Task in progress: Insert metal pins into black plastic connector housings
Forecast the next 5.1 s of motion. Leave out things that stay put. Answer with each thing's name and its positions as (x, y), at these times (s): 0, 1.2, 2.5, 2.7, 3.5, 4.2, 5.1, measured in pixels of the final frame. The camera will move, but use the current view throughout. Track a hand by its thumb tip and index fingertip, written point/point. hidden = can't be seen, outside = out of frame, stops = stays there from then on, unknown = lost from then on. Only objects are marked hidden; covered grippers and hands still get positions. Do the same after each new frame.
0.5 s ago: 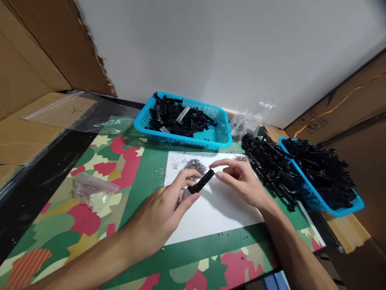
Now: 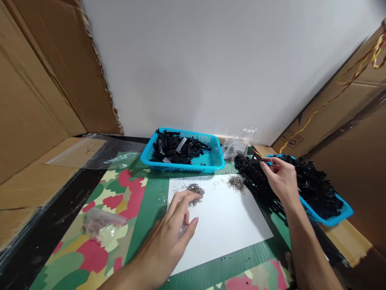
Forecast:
black plastic connector housing: hidden hidden (202, 214) (198, 216) (199, 194) (195, 193) (198, 199)
left hand: (193, 214)/(200, 198) (192, 230)/(198, 230) (199, 217)/(199, 216) (197, 216)/(201, 211) (198, 209)/(198, 210) (200, 213)/(204, 214) (202, 215)/(204, 226)
right hand: (260, 161)/(260, 163) (192, 158)/(194, 151) (218, 189)/(219, 192) (216, 190)/(217, 193) (217, 195)/(216, 198) (213, 201)/(217, 208) (205, 213)/(207, 213)

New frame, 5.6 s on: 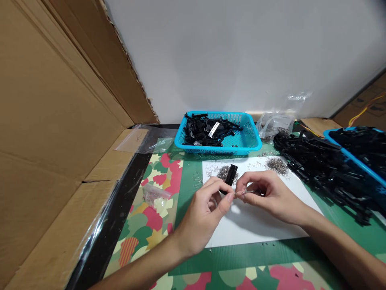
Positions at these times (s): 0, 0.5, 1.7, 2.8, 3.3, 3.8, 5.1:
black plastic connector housing: (230, 177) (229, 177) (227, 176) (238, 184) (237, 183) (229, 180) (251, 209)
thin metal rod tool: hidden hidden hidden hidden (249, 210) (253, 208) (262, 191)
left hand: (236, 193)/(237, 202) (235, 192)/(235, 200) (227, 188)/(227, 202) (240, 198)/(239, 211) (245, 203)/(239, 203) (242, 197)/(230, 204) (245, 219)/(254, 215)
right hand: (236, 195)/(238, 199) (237, 193)/(241, 199) (272, 167)/(273, 170) (241, 199)/(239, 203) (247, 199)/(237, 205) (246, 200)/(232, 200) (259, 199)/(265, 205)

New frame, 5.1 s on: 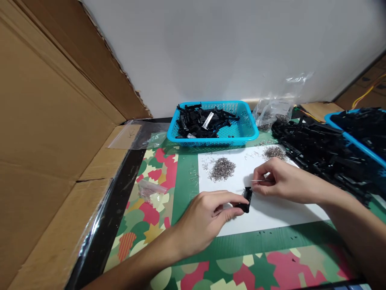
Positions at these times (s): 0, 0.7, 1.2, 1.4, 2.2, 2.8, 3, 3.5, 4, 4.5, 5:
black plastic connector housing: (246, 200) (246, 201) (246, 200) (246, 199) (245, 198) (241, 193) (241, 192) (242, 192) (243, 193) (241, 190) (252, 221)
thin metal rod tool: (258, 181) (256, 181) (257, 183) (256, 183) (260, 169) (264, 157) (261, 159) (255, 169) (256, 168) (257, 164) (242, 169)
left hand: (241, 211)/(250, 206) (241, 211)/(250, 206) (240, 210)/(249, 204) (241, 210)/(248, 204) (239, 210)/(250, 206) (237, 205)/(244, 202) (237, 204)/(246, 202) (236, 205)/(247, 201) (235, 206)/(249, 202) (237, 203)/(247, 198) (252, 244)/(261, 234)
right hand: (255, 190)/(261, 196) (254, 189)/(259, 196) (255, 188)/(261, 196) (255, 188)/(261, 196) (253, 165)/(255, 180) (259, 149)/(250, 165) (251, 167)/(251, 166) (246, 179)/(248, 183) (248, 180)/(247, 183) (246, 175)/(251, 178) (238, 173)/(236, 173)

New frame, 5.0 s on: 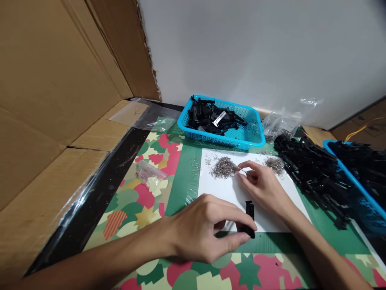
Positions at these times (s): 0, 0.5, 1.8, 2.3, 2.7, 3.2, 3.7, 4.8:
black plastic connector housing: (249, 219) (246, 207) (238, 180) (238, 183) (238, 180) (235, 166) (235, 174) (238, 179)
thin metal rod tool: (242, 171) (243, 173) hidden hidden hidden hidden (247, 205) (243, 209)
left hand: (247, 241)/(256, 233) (243, 223)/(252, 219) (247, 195)/(234, 193) (242, 192)/(231, 193) (247, 197)/(233, 194) (233, 180)/(235, 184) (239, 189)/(226, 168) (243, 195)/(231, 183)
right hand: (238, 174)/(236, 174) (235, 177)/(234, 179) (238, 191)/(233, 193) (238, 194)/(231, 193) (238, 196)/(233, 199) (247, 189)/(243, 191) (244, 193)/(241, 197) (240, 197)/(240, 208)

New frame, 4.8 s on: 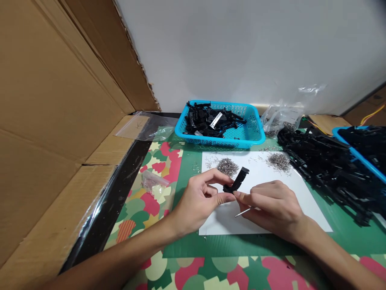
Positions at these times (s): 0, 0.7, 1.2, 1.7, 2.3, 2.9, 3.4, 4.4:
black plastic connector housing: (238, 181) (242, 184) (240, 191) (240, 193) (238, 193) (238, 194) (241, 192) (241, 197)
thin metal rod tool: (244, 212) (255, 193) (267, 173) (277, 154) (249, 179) (246, 178) (245, 178) hidden
left hand: (243, 197)/(231, 186) (240, 190)/(235, 177) (231, 198)/(234, 191) (229, 199)/(234, 195) (232, 200)/(235, 197) (233, 200)/(236, 197) (234, 200)/(234, 200) (224, 191)/(234, 197)
right hand: (240, 200)/(242, 210) (250, 188)/(243, 193) (269, 166)/(257, 169) (273, 149)/(261, 161) (239, 190)/(237, 195) (236, 189)/(236, 195) (239, 190)/(237, 197) (234, 183)/(235, 194)

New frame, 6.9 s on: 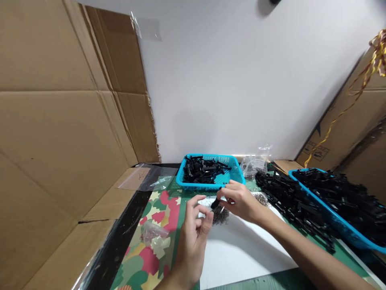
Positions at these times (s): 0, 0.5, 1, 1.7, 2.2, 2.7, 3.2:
glossy black connector housing: (216, 203) (227, 210) (225, 207) (226, 208) (228, 219) (225, 221) (217, 215)
thin metal rod tool: hidden hidden hidden (244, 205) (236, 209) (237, 210) (241, 210)
left hand: (210, 210)/(205, 200) (226, 218)/(223, 221) (220, 215)/(220, 220) (228, 216)/(221, 215) (233, 219)/(226, 220) (232, 218)/(226, 220) (229, 215)/(225, 220)
right hand: (219, 196)/(220, 201) (229, 217)/(222, 213) (247, 199)/(244, 201) (236, 207)/(240, 213) (230, 216)/(229, 221) (228, 217)/(229, 225) (229, 214)/(228, 223)

